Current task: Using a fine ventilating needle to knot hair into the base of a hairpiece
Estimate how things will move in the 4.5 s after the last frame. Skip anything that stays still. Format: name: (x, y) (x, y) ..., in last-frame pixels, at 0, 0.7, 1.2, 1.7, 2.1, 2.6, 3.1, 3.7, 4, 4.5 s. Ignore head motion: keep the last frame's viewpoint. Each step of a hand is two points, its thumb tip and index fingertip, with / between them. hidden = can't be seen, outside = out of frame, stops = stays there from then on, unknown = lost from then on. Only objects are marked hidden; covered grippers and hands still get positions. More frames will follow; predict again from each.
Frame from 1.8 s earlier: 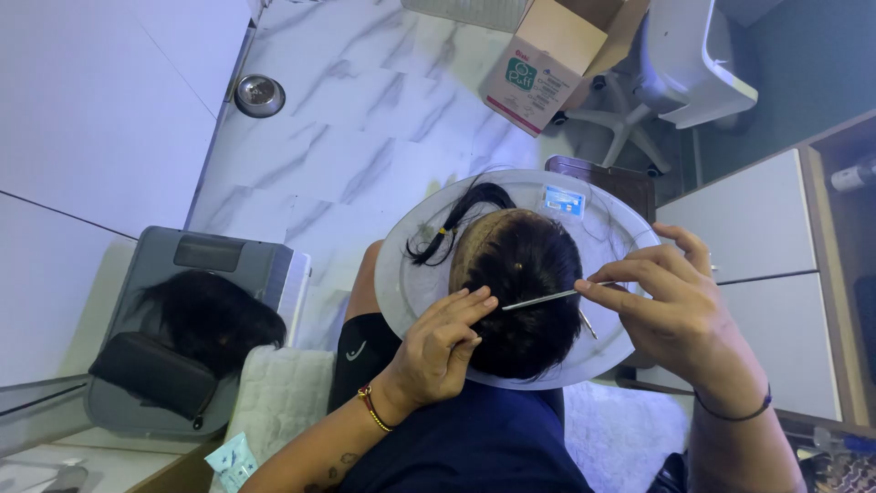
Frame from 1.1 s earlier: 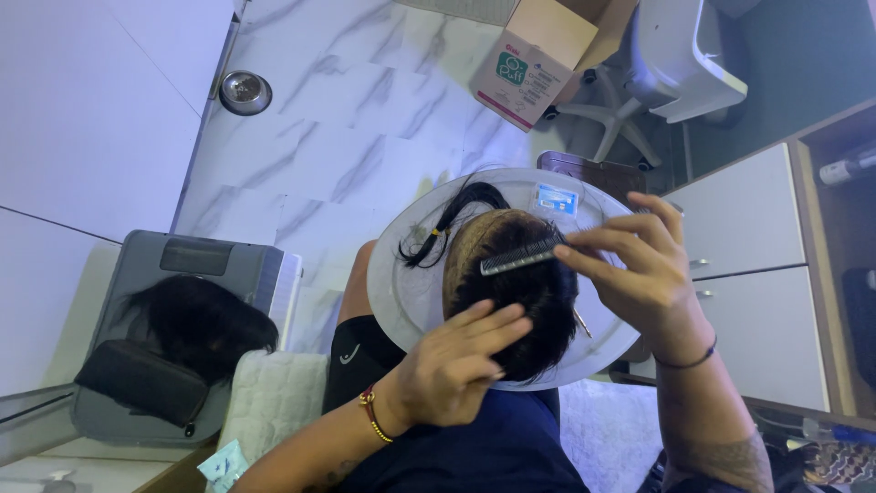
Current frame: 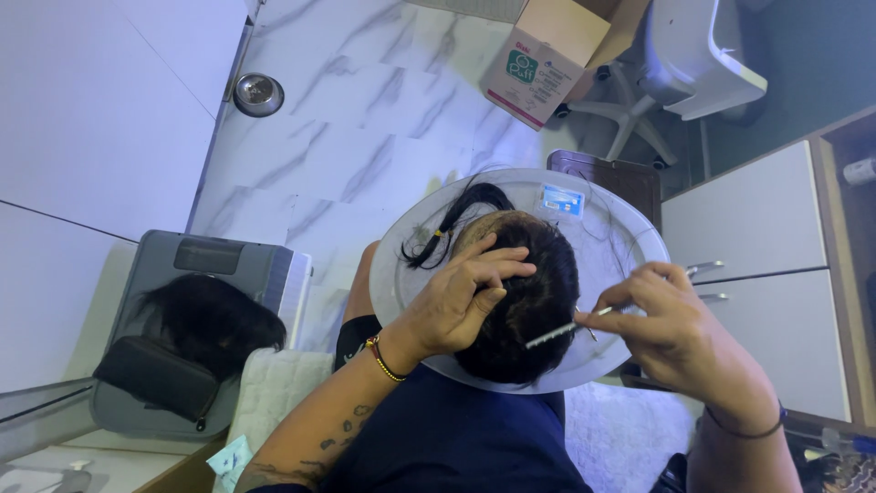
silver metal comb: (568, 327) (629, 430) (624, 255) (608, 260) stops
small bunch of loose black hair strands: hidden hidden hidden (519, 305) (547, 320) (551, 345) (530, 347) (505, 357) (505, 401) (511, 394)
left hand: (499, 290)/(504, 280) (504, 284)/(505, 285) (492, 343)/(491, 340) (518, 312)/(512, 308) (542, 326)/(537, 325) (547, 348)/(546, 353) (525, 339)/(522, 344) (488, 354)/(489, 362) (515, 438)/(534, 354) (502, 391)/(503, 384)
right hand: (619, 314)/(576, 318) (667, 408)/(643, 411) (637, 282)/(631, 258) (613, 271)/(607, 258) (578, 322)/(562, 301) (562, 347)/(557, 349) (544, 364)/(538, 359) (574, 345)/(571, 347) (530, 421)/(512, 402) (535, 403)/(529, 398)

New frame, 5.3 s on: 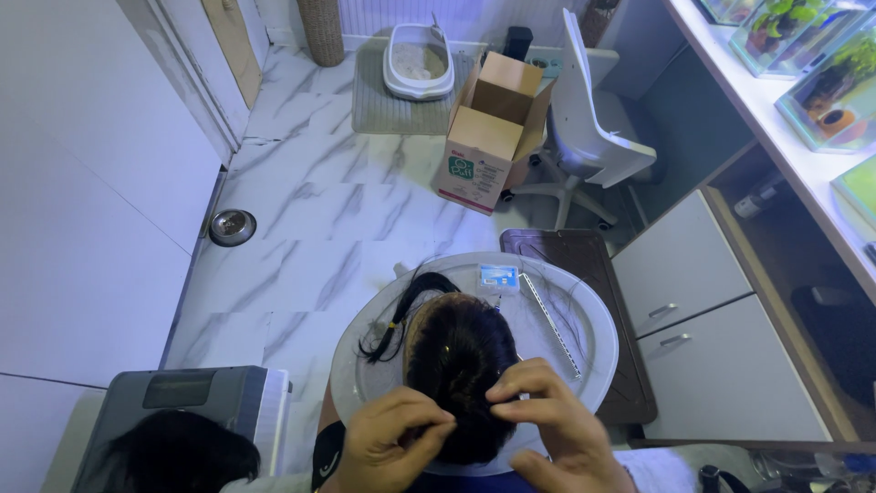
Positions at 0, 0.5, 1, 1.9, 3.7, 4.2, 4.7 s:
gold-handled ventilating needle: (538, 379) (538, 379) (538, 379) (528, 356) hidden hidden (555, 310)
small bunch of loose black hair strands: (456, 418) (427, 415) (389, 373) (379, 372) stops
left hand: (450, 424)/(451, 417) (429, 420)/(427, 415) (386, 378)/(386, 375) (384, 371)/(385, 371) stops

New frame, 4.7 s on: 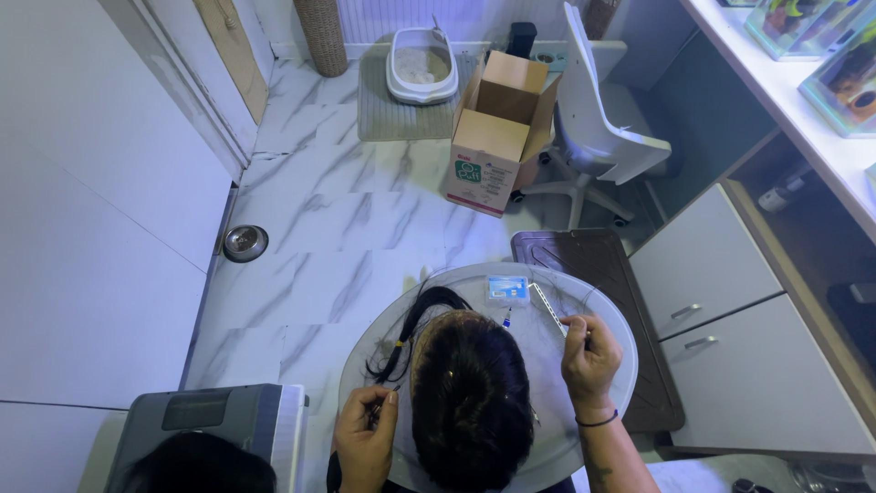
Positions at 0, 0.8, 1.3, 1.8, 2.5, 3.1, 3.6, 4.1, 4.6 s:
gold-handled ventilating needle: (572, 326) (569, 332) (566, 333) (566, 330) (582, 319) (593, 330) stops
right hand: (578, 320)/(561, 326) (568, 322)/(554, 330) (565, 323)/(552, 332) (557, 322)/(555, 320) (567, 316)/(559, 304) stops

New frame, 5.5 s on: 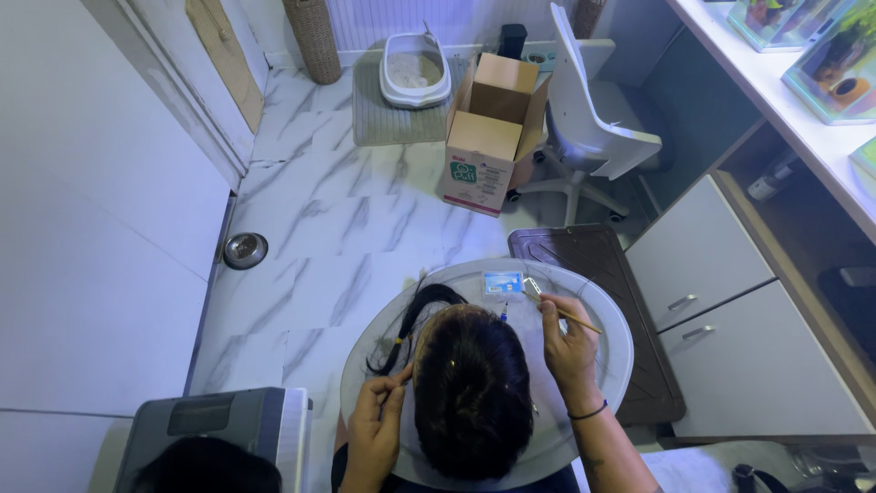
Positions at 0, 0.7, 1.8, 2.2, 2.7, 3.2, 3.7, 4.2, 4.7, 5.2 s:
gold-handled ventilating needle: (569, 316) (572, 373) (537, 391) (536, 381) (526, 368) (525, 374) (531, 369) (534, 385) (558, 337) (539, 390)
small bunch of loose black hair strands: (397, 386) (432, 438) (468, 455) (469, 455) (452, 437) (442, 407) (445, 407) (446, 407) (445, 407) (470, 450)
left hand: (397, 388)/(402, 387) (432, 443)/(434, 436) (466, 454)/(468, 457) (467, 454)/(468, 457) (454, 439)/(450, 439) (434, 407)/(433, 406) (432, 406)/(432, 407) (432, 405)/(433, 405) (433, 412)/(435, 413) (468, 447)/(466, 454)
right hand: (549, 304)/(542, 298) (564, 377)/(556, 369) (524, 395)/(534, 390) (523, 383)/(534, 378) (516, 372)/(527, 367) (522, 378)/(530, 368) (528, 376)/(540, 369) (531, 385)/(545, 384) (554, 339)/(565, 340) (531, 394)/(545, 388)

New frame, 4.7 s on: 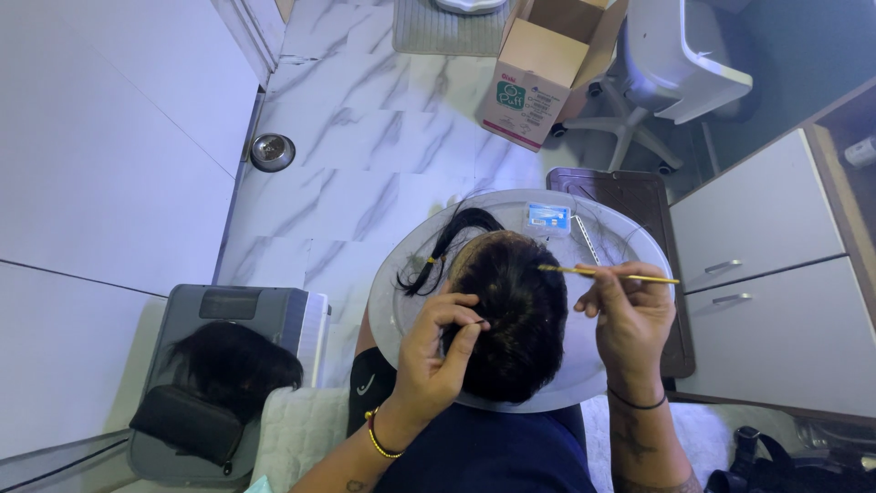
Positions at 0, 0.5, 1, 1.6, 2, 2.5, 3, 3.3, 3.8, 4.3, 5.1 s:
gold-handled ventilating needle: (609, 274) (581, 323) (582, 328) (565, 305) (532, 314) (552, 314) (569, 309) (562, 325) (576, 312) (614, 316) (580, 335)
small bunch of loose black hair strands: (486, 325) (504, 368) (505, 367) (506, 370) hidden hidden hidden hidden hidden hidden (490, 375)
left hand: (473, 328)/(475, 328) (502, 365)/(500, 372) (500, 366)/(501, 371) (499, 367)/(498, 370) (465, 336)/(462, 332) (355, 328)/(360, 338) (400, 316)/(391, 317) (401, 321)/(392, 322) (448, 321)/(433, 327) (467, 385)/(468, 389) (489, 374)/(484, 378)
right hand: (605, 275)/(615, 278) (573, 326)/(589, 322) (573, 332)/(588, 330) (563, 310)/(574, 300) (539, 312)/(553, 304) (552, 317)/(559, 307) (571, 314)/(581, 305) (559, 329)/(571, 321) (571, 318)/(583, 309) (614, 314)/(625, 321) (574, 340)/(594, 335)

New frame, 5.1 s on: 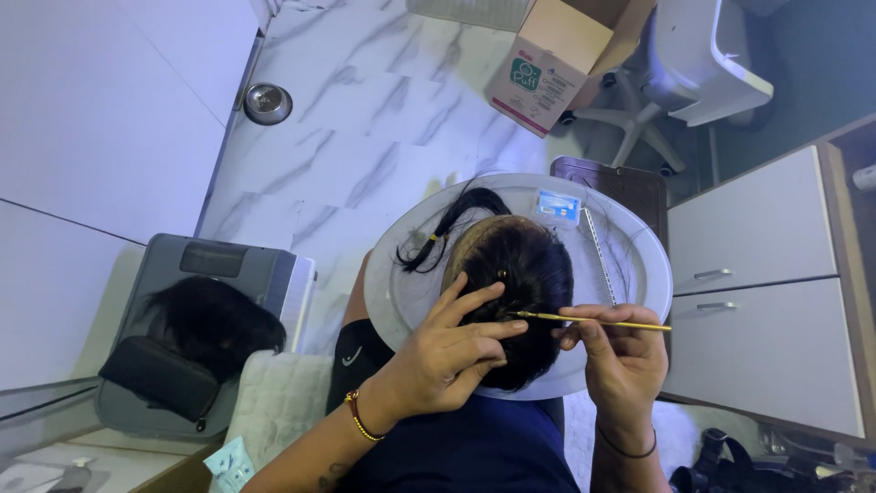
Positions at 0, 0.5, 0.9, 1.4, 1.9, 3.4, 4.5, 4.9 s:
gold-handled ventilating needle: (594, 320) (595, 311) (578, 287) (576, 293) (587, 289) (613, 301) (574, 290) (571, 292)
small bunch of loose black hair strands: (502, 359) (508, 354) (510, 357) (493, 309) (498, 309) (490, 342) (484, 325) (492, 310)
left hand: (501, 357)/(496, 362) (507, 352)/(502, 356) (506, 352)/(502, 355) (486, 310)/(484, 306) (484, 308)/(485, 308) (482, 339)/(482, 338) (477, 325)/(476, 321) (483, 311)/(480, 309)
right hand: (588, 325)/(609, 321) (586, 312)/(606, 309) (578, 288)/(589, 283) (575, 293)/(587, 289) (584, 292)/(598, 289) (615, 301)/(621, 300) (573, 289)/(586, 285) (571, 293)/(582, 288)

